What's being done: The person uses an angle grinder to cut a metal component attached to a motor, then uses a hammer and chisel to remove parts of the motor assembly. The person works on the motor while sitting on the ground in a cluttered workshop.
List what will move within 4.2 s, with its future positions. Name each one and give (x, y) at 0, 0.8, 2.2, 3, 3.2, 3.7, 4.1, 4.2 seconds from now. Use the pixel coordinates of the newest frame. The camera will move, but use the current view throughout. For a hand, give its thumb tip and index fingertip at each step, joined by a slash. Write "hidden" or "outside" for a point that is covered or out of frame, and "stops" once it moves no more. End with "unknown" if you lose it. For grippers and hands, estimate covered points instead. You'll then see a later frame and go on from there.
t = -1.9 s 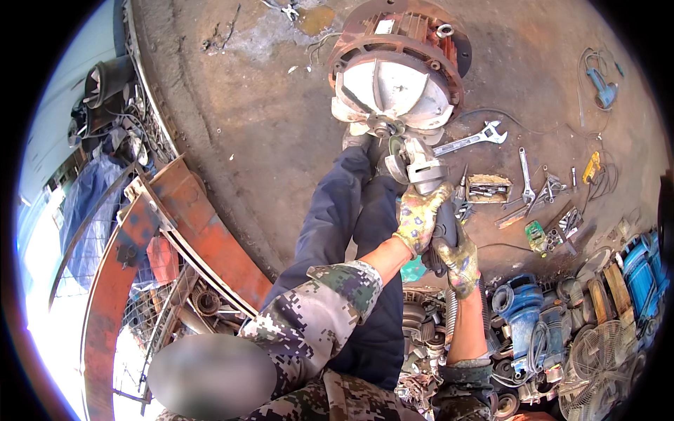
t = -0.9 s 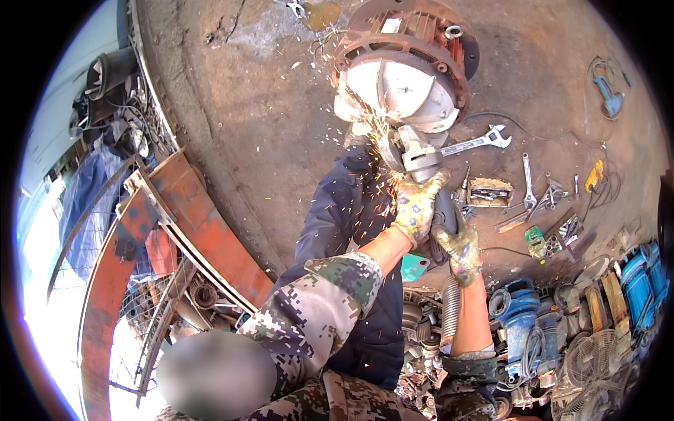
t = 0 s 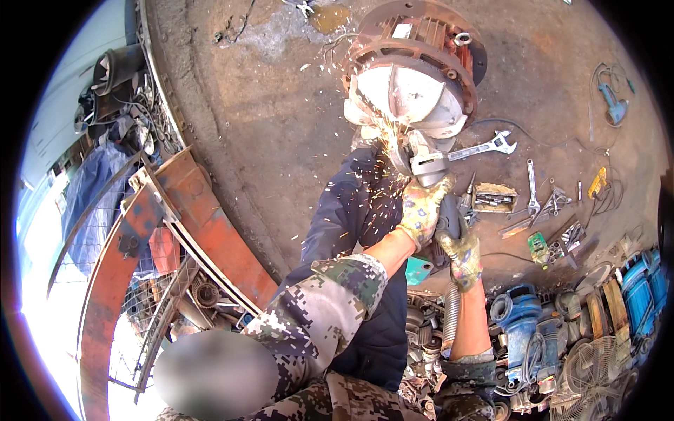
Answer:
angle grinder: (437, 193) (439, 196) (443, 211) (436, 191) (438, 193) (436, 193) (440, 211) (440, 213)
left hand: (448, 182)/(443, 180) (450, 183)/(445, 184) (458, 202)/(454, 198) (446, 180)/(441, 180) (450, 185)/(446, 186) (450, 183)/(445, 184) (451, 198)/(448, 197) (451, 201)/(449, 200)
right hand: (436, 232)/(449, 210) (437, 233)/(449, 211) (437, 250)/(444, 233) (434, 230)/(442, 211) (435, 233)/(444, 214) (433, 233)/(445, 213) (432, 247)/(442, 231) (434, 248)/(442, 234)

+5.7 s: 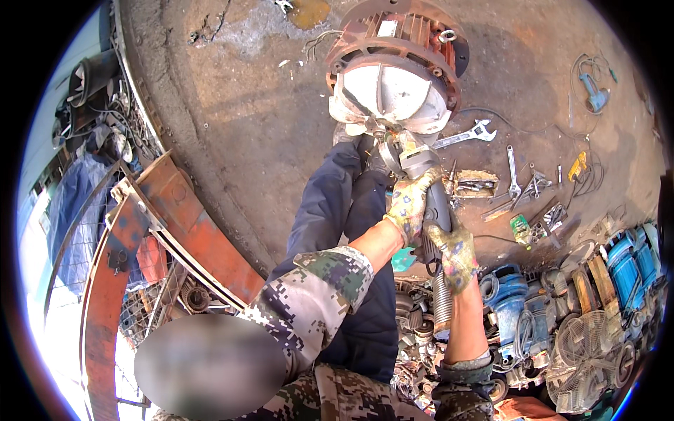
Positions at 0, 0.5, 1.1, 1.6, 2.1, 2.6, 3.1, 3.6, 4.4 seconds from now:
angle grinder: (430, 185) (433, 185) (432, 184) (434, 186) (433, 185) (434, 187) (433, 190) (441, 245) (387, 276)
left hand: (435, 173)/(434, 180) (434, 171)/(432, 179) (435, 172)/(433, 177) (433, 171)/(433, 179) (430, 169)/(431, 178) (433, 166)/(433, 176) (432, 171)/(432, 178) (444, 222)/(445, 225) (423, 234)/(423, 240)
right hand: (424, 225)/(431, 208) (424, 224)/(431, 208) (423, 228)/(431, 211) (425, 221)/(429, 208) (421, 221)/(430, 203) (423, 218)/(430, 204) (421, 227)/(430, 208) (421, 275)/(444, 244) (398, 306)/(424, 290)

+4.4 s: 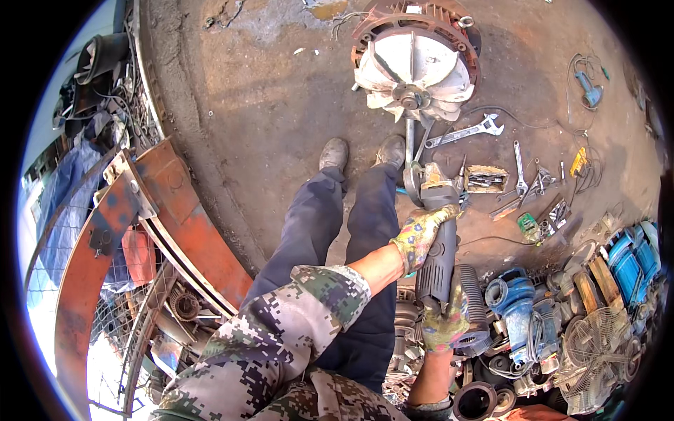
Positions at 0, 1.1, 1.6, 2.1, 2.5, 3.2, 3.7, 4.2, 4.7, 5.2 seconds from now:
angle grinder: (440, 232) (593, 224) (588, 164) (547, 96) (556, 107) (542, 103) stops
black-handled pliers: outside outside outside outside outside outside outside (275, 31) stops
metal-handled sledge hammer: (410, 137) (410, 137) (410, 137) (410, 137) (410, 137) (410, 137) (410, 137) (410, 129) (374, 151) (362, 153)
left hand: (455, 208)/(452, 219) (474, 117)/(483, 97) (412, 108)/(433, 77) (411, 115)/(435, 79) (434, 112)/(456, 84) outside outside (297, 64)/(301, 63) (318, 95)/(323, 89) (331, 131)/(335, 123)
right hand: (427, 296)/(456, 274) (579, 238)/(572, 228) (585, 170)/(579, 163) (543, 97)/(537, 94) (547, 121)/(550, 130) (358, 128)/(364, 131) (312, 147)/(313, 147) (401, 144)/(416, 143) (354, 158)/(361, 157) (413, 164)/(418, 166)

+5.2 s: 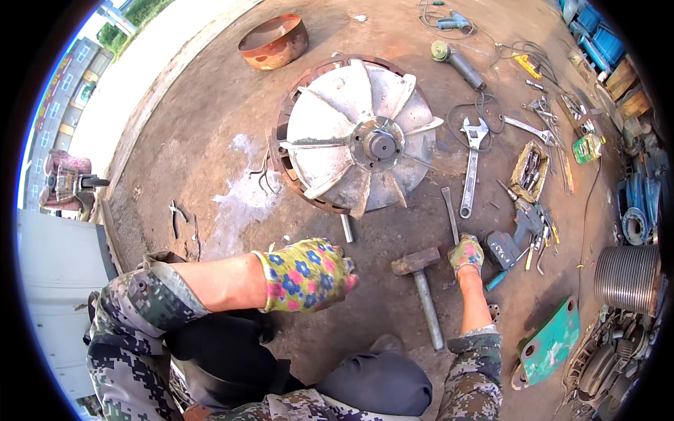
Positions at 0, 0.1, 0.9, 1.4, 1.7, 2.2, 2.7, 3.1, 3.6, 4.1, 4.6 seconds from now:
metal-handled sledge hammer: (423, 288) (423, 288) (423, 288) (387, 302) (381, 314) (403, 334) (430, 345) (427, 313) (421, 301) (434, 317) (421, 299)
long steel chisel: (454, 226) (425, 234) (315, 293) (389, 311) (415, 282) (417, 245) (424, 238) (414, 236) (404, 234) (418, 229) (412, 229)
left hand: (338, 294)/(334, 281) (331, 299)/(338, 288) (330, 308)/(334, 302) (378, 309)/(385, 298) (397, 280)/(404, 272) (422, 249)/(409, 238) (413, 240)/(422, 232) (406, 237)/(412, 228) (411, 237)/(394, 229) (419, 231)/(414, 223) (421, 236)/(401, 226)
right hand: (457, 246)/(462, 242) (423, 253)/(428, 253) (354, 321)/(362, 313) (380, 288)/(388, 285) (386, 285)/(378, 286) (392, 321)/(392, 317) (426, 333)/(421, 323) (422, 304)/(421, 300) (416, 301)/(419, 300) (435, 316)/(437, 312) (419, 301)/(418, 299)

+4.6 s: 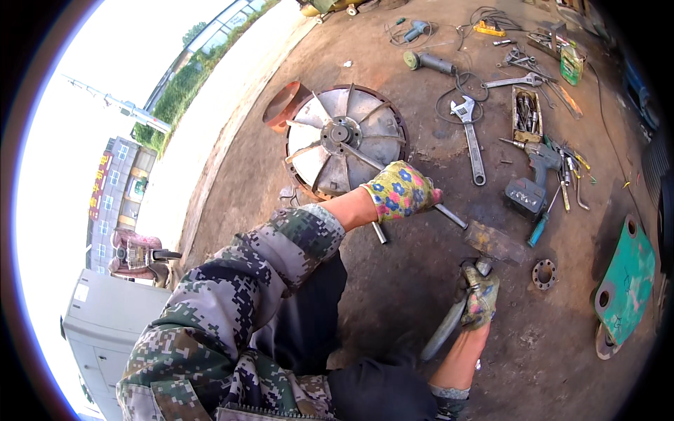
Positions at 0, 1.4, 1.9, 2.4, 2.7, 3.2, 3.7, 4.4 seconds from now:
metal-handled sledge hammer: (479, 274) (449, 337) (441, 332) (441, 332) (441, 332) (441, 332) (441, 332) hidden
long steel chisel: (403, 184) (403, 248) (398, 145) (423, 142) (482, 226) (491, 267) (438, 267) (353, 267)
left hand: (433, 197)/(416, 197) (405, 270)/(416, 251) (331, 134)/(318, 113) (326, 133)/(322, 117) (324, 130)/(320, 116) (310, 138)/(309, 123) (319, 313)/(321, 311) (340, 263)/(341, 259)
right hand: (465, 266)/(466, 266) (437, 325)/(452, 304) (388, 142)/(401, 149) (404, 146)/(416, 153) (462, 222)/(460, 224) (478, 255)/(474, 251) (430, 265)/(428, 264) (348, 268)/(344, 267)

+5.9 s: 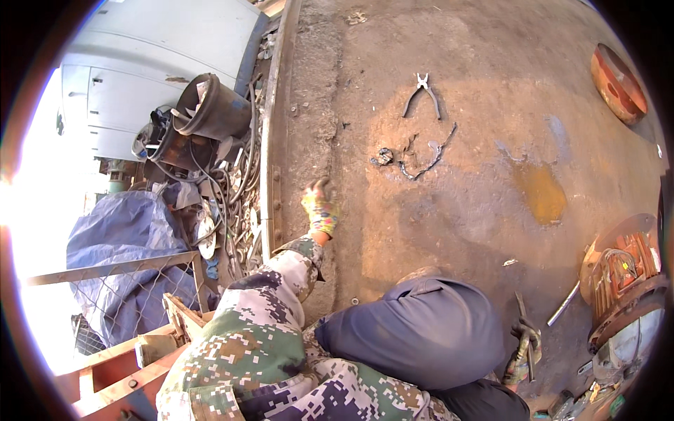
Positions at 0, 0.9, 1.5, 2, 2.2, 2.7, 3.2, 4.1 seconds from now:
metal-handled sledge hammer: hidden (468, 387) (468, 387) (475, 390) (470, 396) outside outside outside
long steel chisel: (528, 337) (519, 256) (549, 378) (562, 414) (580, 398) (582, 399) (584, 393) (594, 379)
left hand: (338, 194)/(330, 186) (518, 275)/(520, 270) (533, 387)/(537, 391) outside (556, 418)/(560, 408) (559, 420)/(562, 410) (566, 411)/(569, 402) (575, 395)/(578, 388)
right hand: (528, 332)/(523, 323) (460, 388)/(469, 391) (459, 387)/(457, 383) (472, 383)/(467, 380) (474, 387)/(470, 385) (490, 420)/(493, 415) (492, 419)/(492, 415) outside

